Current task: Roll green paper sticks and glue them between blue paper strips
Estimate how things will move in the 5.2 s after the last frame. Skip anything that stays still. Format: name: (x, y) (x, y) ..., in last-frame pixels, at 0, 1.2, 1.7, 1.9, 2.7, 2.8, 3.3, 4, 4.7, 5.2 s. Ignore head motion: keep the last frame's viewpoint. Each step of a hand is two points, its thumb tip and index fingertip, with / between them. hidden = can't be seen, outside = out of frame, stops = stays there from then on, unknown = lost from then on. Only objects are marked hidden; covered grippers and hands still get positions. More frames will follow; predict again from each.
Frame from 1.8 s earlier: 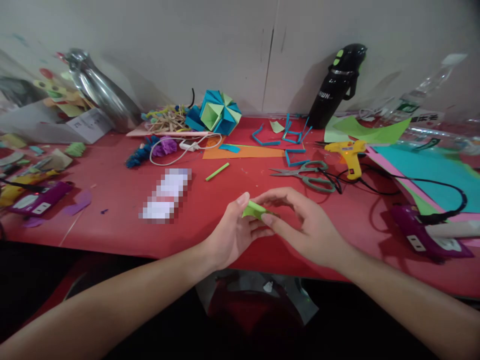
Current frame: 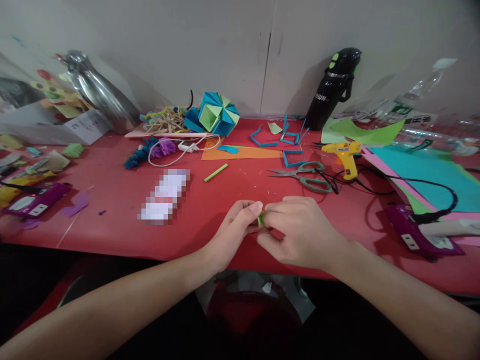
green rolled paper tube: (261, 220) (258, 209) (264, 216) (265, 227) (264, 234) (266, 236) (259, 239) (257, 228) (252, 224) (254, 223)
left hand: (257, 202)/(262, 212) (251, 197)/(261, 215) (260, 205)/(267, 220) (266, 213)/(266, 220) (266, 220)/(265, 218) (266, 229)/(265, 219) (254, 268)/(265, 210) (257, 252)/(263, 203) (255, 249)/(258, 200) (257, 249)/(259, 200)
right hand: (264, 227)/(271, 236) (261, 216)/(268, 224) (266, 225)/(265, 230) (268, 229)/(261, 232) (267, 233)/(258, 236) (266, 233)/(260, 236) (270, 236)/(253, 238) (262, 231)/(252, 233) (287, 219)/(277, 218) (336, 167)/(344, 171)

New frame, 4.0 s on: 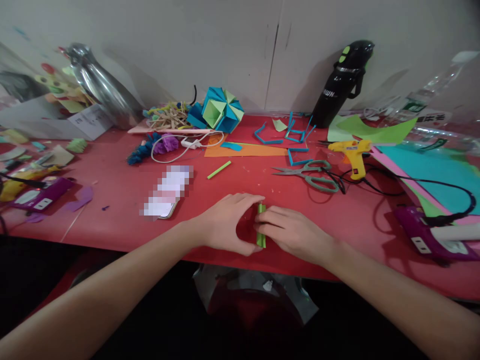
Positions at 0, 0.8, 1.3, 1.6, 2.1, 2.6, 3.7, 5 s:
yellow hot glue gun: (354, 153) (354, 153) (352, 151) (338, 165) (300, 204) (299, 203) (298, 205) hidden
left hand: (261, 251)/(267, 201) (259, 249)/(262, 198) (261, 248)/(264, 198) (260, 249)/(259, 196) stops
right hand: (267, 231)/(256, 232) (293, 218)/(282, 217) (343, 166)/(351, 170) unknown

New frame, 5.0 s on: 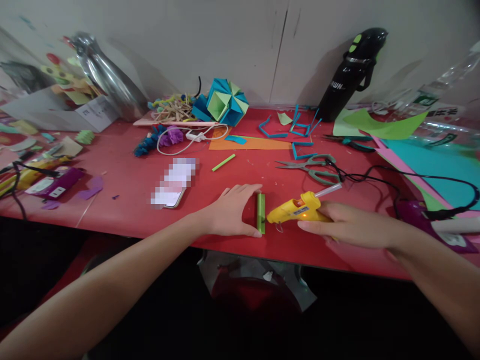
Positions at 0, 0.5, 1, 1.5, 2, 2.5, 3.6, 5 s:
yellow hot glue gun: hidden hidden (393, 142) (366, 152) (358, 147) (368, 135) (351, 142) (351, 142)

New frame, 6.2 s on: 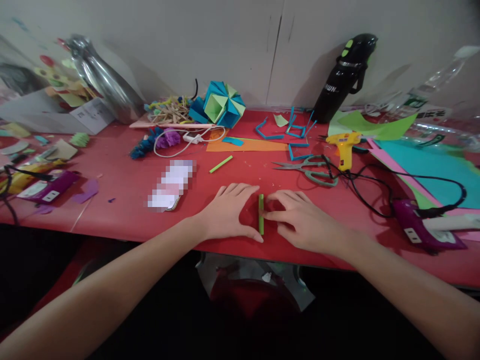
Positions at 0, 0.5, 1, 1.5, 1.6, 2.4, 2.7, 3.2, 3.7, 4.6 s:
left hand: (264, 239)/(262, 190) (251, 215)/(245, 218) (253, 212)/(248, 214) (252, 212)/(248, 214) (252, 212)/(248, 214) (252, 212)/(248, 213) (252, 212)/(248, 214) (252, 213)/(248, 213) (250, 210)/(251, 205) (253, 215)/(258, 213)

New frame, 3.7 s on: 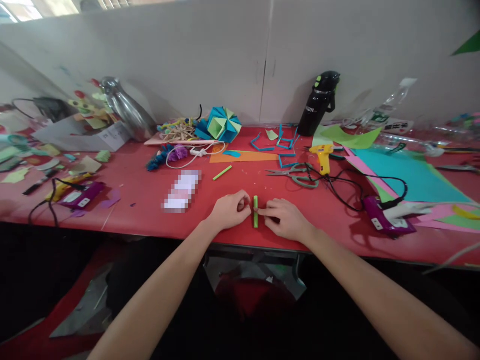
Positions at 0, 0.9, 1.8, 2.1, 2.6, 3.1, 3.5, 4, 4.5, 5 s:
left hand: (247, 208)/(248, 205) (249, 212)/(254, 211) (251, 215)/(259, 208) stops
right hand: (266, 218)/(255, 213) (268, 218)/(256, 214) (269, 216)/(258, 215) (269, 216)/(259, 214) (270, 216)/(259, 214) (267, 218)/(258, 209) (259, 230)/(259, 194) (259, 230)/(256, 194) (260, 230)/(257, 196) (256, 215)/(261, 197)

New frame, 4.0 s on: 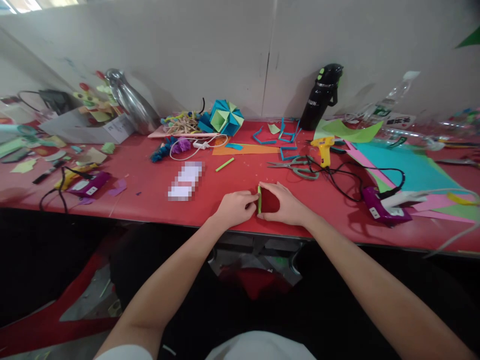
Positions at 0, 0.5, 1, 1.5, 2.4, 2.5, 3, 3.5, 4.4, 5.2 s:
green rolled paper tube: (259, 200) (260, 201) (260, 201) (261, 201) (264, 201) (264, 201) (268, 196) (262, 194) stops
left hand: (252, 204)/(260, 198) (252, 204)/(261, 198) (254, 203)/(262, 197) (253, 204)/(262, 198) (253, 204)/(262, 198) (255, 206)/(262, 200) (262, 202)/(262, 201) (254, 193)/(258, 195) (252, 187)/(252, 190) (251, 185)/(252, 189)
right hand: (260, 217)/(258, 184) (260, 216)/(258, 185) (257, 203)/(262, 186) (259, 202)/(262, 187) (264, 203)/(262, 183) (264, 204)/(262, 184) (269, 195)/(270, 189) (271, 191)/(268, 187) stops

